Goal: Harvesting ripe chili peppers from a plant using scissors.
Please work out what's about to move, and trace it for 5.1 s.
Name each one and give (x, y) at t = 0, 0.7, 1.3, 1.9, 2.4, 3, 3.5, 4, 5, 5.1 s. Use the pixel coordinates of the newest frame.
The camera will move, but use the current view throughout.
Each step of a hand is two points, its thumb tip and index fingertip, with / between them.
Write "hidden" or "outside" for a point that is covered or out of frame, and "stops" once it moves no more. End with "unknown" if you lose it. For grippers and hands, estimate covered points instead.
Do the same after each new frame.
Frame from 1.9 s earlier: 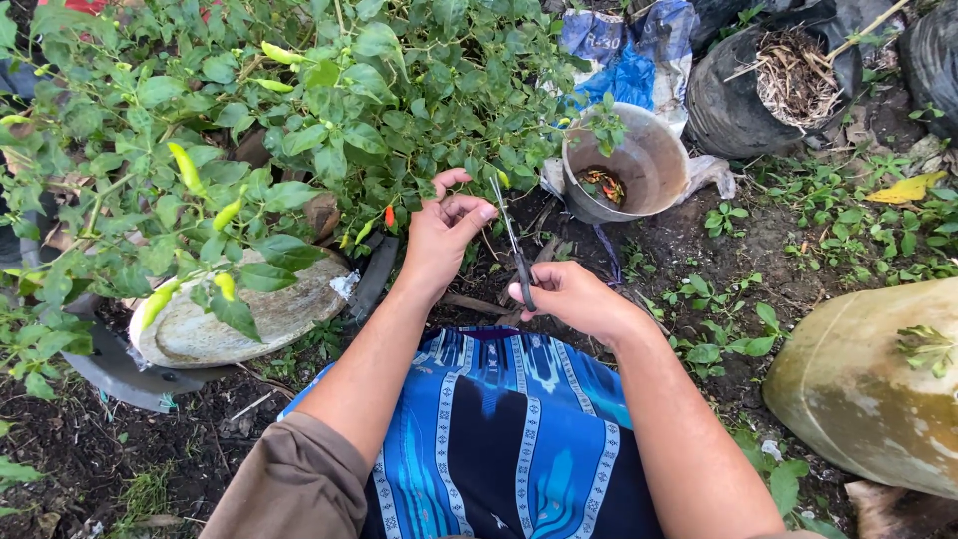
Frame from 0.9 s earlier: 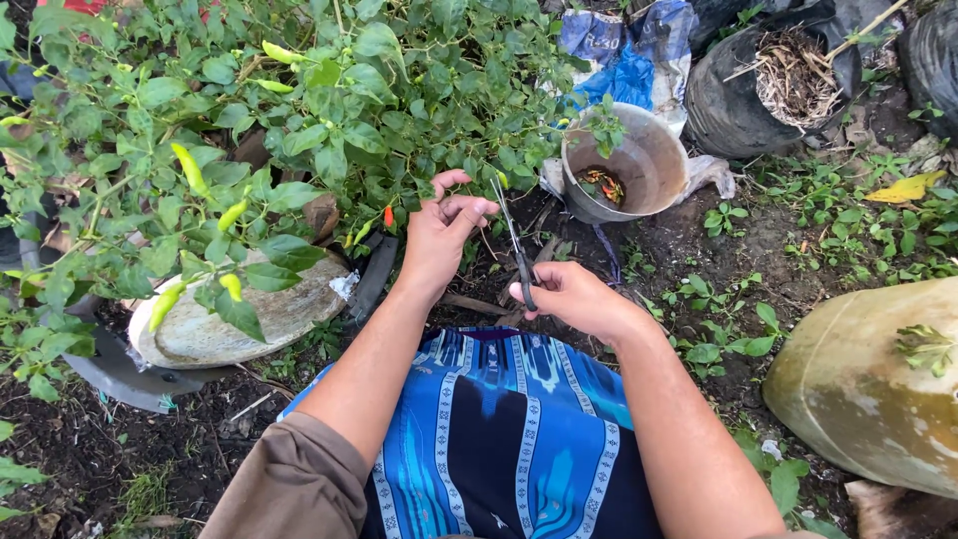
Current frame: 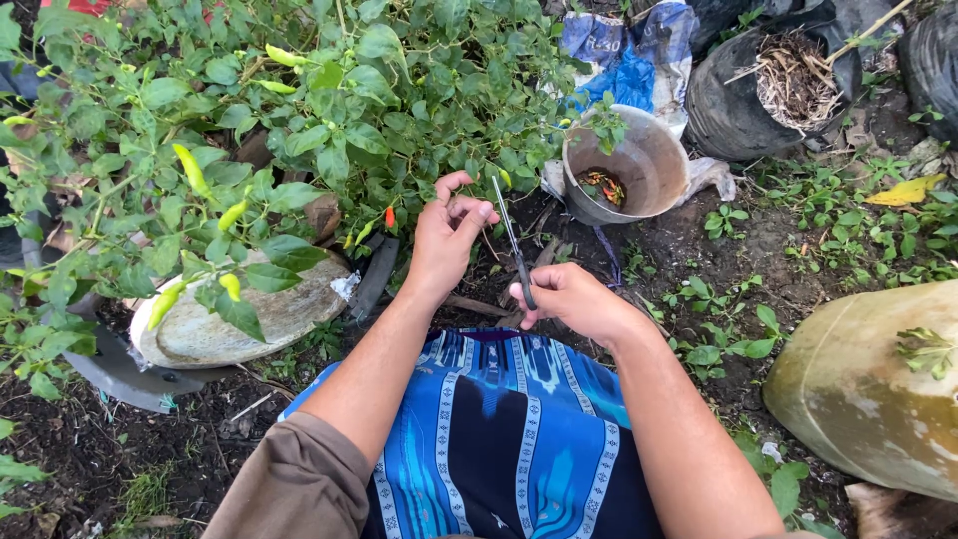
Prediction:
black-handled scissors: (518, 253) (515, 257) (516, 255) (520, 254) (517, 256) (517, 258) (526, 249) (525, 244) (454, 145) (425, 123)
left hand: (486, 207)/(474, 181) (482, 207)/(471, 173) (491, 212)/(471, 169) (490, 207)/(473, 169) (490, 208)/(474, 171) (490, 209)/(474, 172) (497, 211)/(483, 172) (471, 190)/(463, 172) (328, 206)/(345, 206) (309, 199)/(329, 210)
right hand: (513, 290)/(523, 311) (508, 297)/(521, 314) (512, 295)/(519, 310) (513, 294)/(520, 307) (513, 297)/(519, 310) (515, 296)/(524, 313) (519, 287)/(530, 306) (520, 288)/(526, 293) (440, 190)/(429, 181) (406, 173)/(397, 165)

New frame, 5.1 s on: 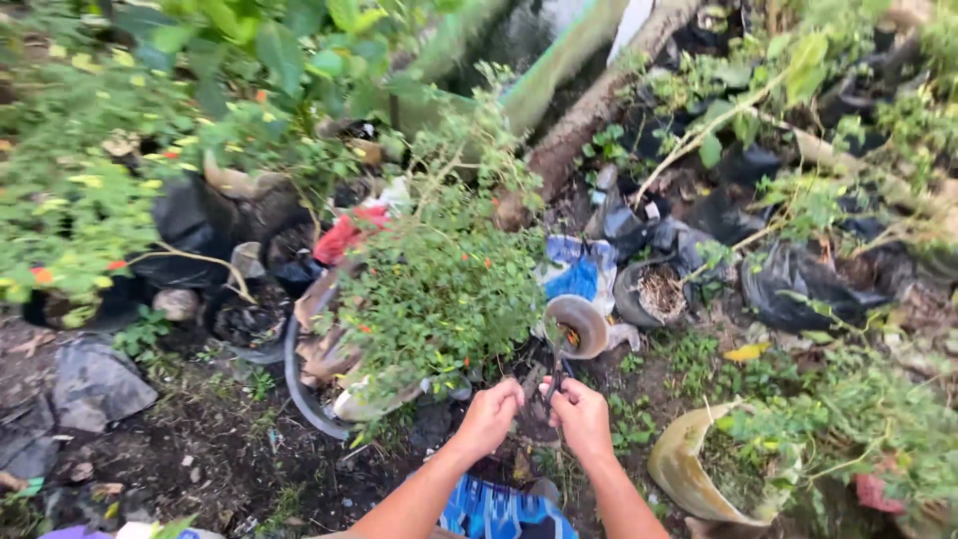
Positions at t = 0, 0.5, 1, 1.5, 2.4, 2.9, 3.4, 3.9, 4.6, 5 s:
black-handled scissors: (557, 374) (481, 385) (449, 373) (498, 378) (380, 518) outside outside outside outside outside
left hand: (513, 398)/(519, 402) (489, 412)/(500, 370) (455, 415)/(464, 369) (497, 423)/(490, 375) outside/(365, 524) outside outside outside outside outside
right hand: (549, 393)/(543, 386) (482, 405)/(468, 399) (449, 402)/(433, 389) (495, 401)/(481, 394) (399, 534)/(379, 530) outside outside outside outside outside

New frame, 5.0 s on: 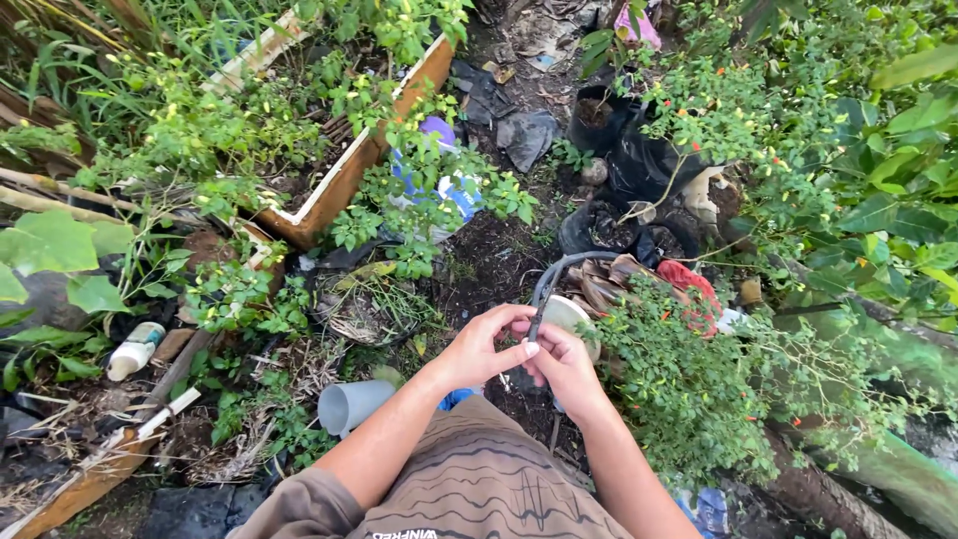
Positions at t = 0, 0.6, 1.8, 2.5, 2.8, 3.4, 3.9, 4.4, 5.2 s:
black-handled scissors: (537, 319) (534, 313) (513, 323) (521, 313) (514, 318) (538, 327) (539, 339) stops
left hand: (534, 350)/(534, 314) (528, 344)/(533, 307) (506, 314)/(514, 301) (512, 318)/(520, 309) (512, 320)/(523, 310) (521, 321)/(531, 313) (520, 321)/(533, 316) (528, 321)/(539, 315) (538, 334)/(550, 327)
right hand: (527, 345)/(515, 329) (527, 339)/(515, 322) (517, 352)/(513, 339) (524, 348)/(520, 334) (524, 349)/(521, 336) (535, 346)/(534, 333) (530, 346)/(526, 337) (535, 351)/(529, 344) (548, 359)/(551, 350)

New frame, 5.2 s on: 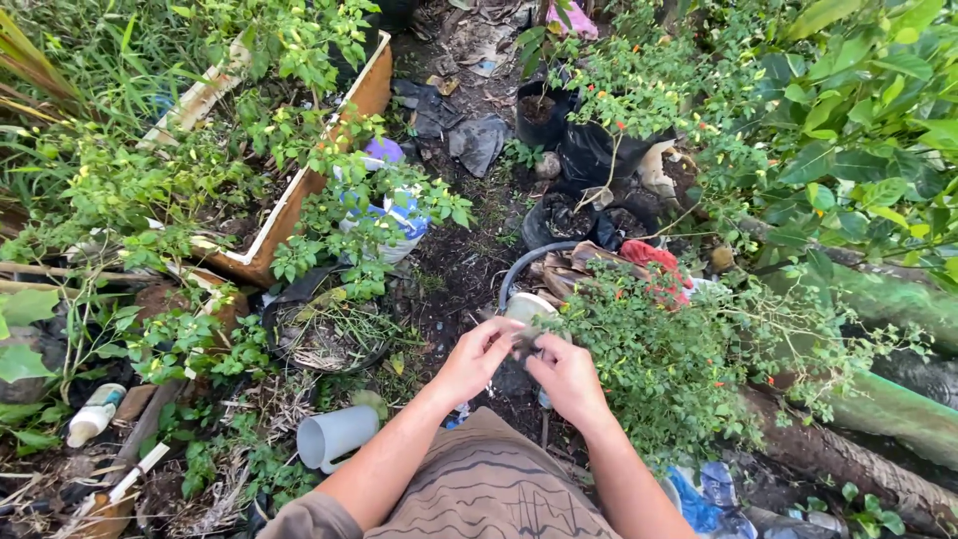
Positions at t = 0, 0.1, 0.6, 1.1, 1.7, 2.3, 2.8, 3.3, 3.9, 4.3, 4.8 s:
black-handled scissors: (521, 340) (522, 341) (539, 342) (524, 350) (539, 349) (529, 351) (522, 350) (510, 347) (474, 330) stops
left hand: (512, 338)/(523, 329) (513, 340)/(522, 331) (514, 341)/(523, 332) (530, 370)/(539, 329) (534, 382)/(537, 348) (520, 372)/(537, 345) (516, 369)/(538, 344) (507, 366)/(517, 331) (468, 352)/(479, 329) stops
right hand: (526, 360)/(529, 351) (521, 358)/(521, 349) (521, 362)/(523, 359) (525, 374)/(526, 376) (522, 375)/(515, 366) (520, 373)/(509, 363) (513, 377)/(505, 367) (508, 368)/(494, 353) (464, 359)/(454, 351) stops

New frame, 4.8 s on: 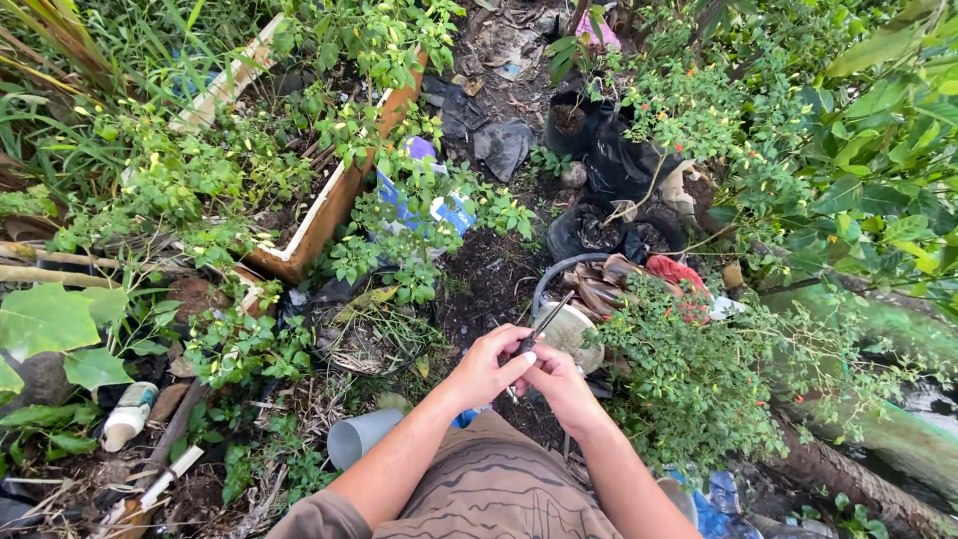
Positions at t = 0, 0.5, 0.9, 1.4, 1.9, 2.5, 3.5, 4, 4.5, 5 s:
black-handled scissors: (533, 337) (532, 336) (543, 333) (577, 300) (636, 251) (661, 248) (662, 248) (669, 255) (675, 250) (673, 244)
left hand: (530, 357)/(537, 337) (531, 354)/(540, 338) (542, 351)/(550, 337) (579, 314)/(583, 300) (640, 263)/(640, 249) (668, 262)/(666, 240) (663, 266)/(661, 244) (665, 268)/(678, 246) (663, 264)/(676, 242) (655, 233)/(664, 225)
right hand: (519, 365)/(508, 357) (519, 361)/(506, 351) (528, 358)/(517, 346) (566, 322)/(553, 311) (629, 274)/(616, 260) (652, 266)/(641, 259) (656, 268)/(643, 257) (679, 265)/(669, 264) (696, 260)/(674, 255) (678, 265)/(659, 260)

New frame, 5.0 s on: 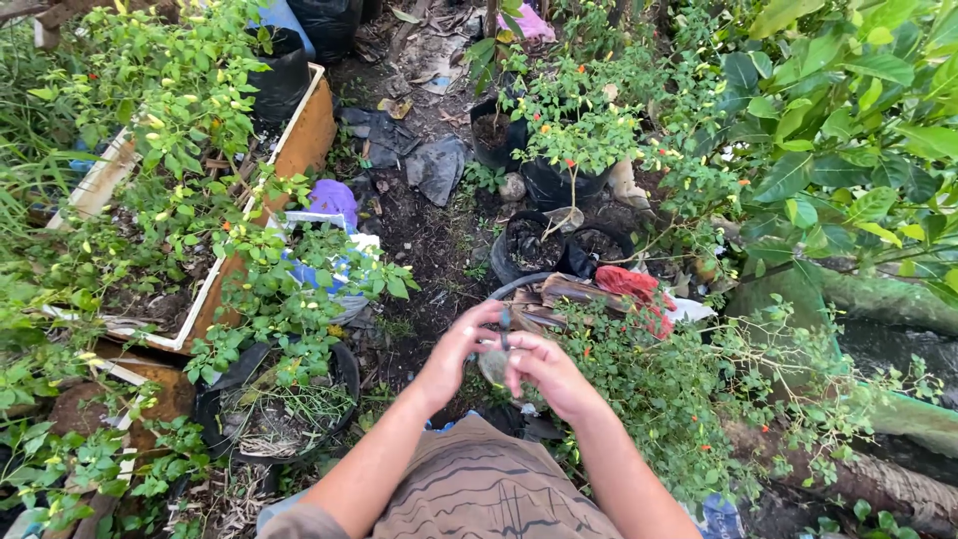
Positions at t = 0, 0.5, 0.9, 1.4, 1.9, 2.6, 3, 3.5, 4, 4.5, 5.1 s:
black-handled scissors: (504, 329) (514, 332) (506, 325) (522, 314) (520, 330) (520, 317) (495, 317) (495, 318) (496, 351) (500, 354) (493, 337)
left hand: (472, 325)/(497, 305) (493, 338)/(509, 323) (507, 357)/(514, 341) (500, 359)/(511, 338) (488, 342)/(507, 337) (476, 331)/(509, 343) (454, 321)/(497, 324) (498, 353)/(504, 326) (489, 362)/(506, 337) (491, 353)/(507, 344) (477, 332)/(497, 333)
right hand: (513, 356)/(496, 348) (529, 339)/(504, 347) (514, 343)/(494, 341) (521, 332)/(506, 319) (522, 337)/(511, 319) (517, 341)/(505, 329) (492, 366)/(485, 351) (499, 374)/(484, 335) (503, 368)/(491, 330) (505, 366)/(493, 318) (498, 362)/(482, 332)

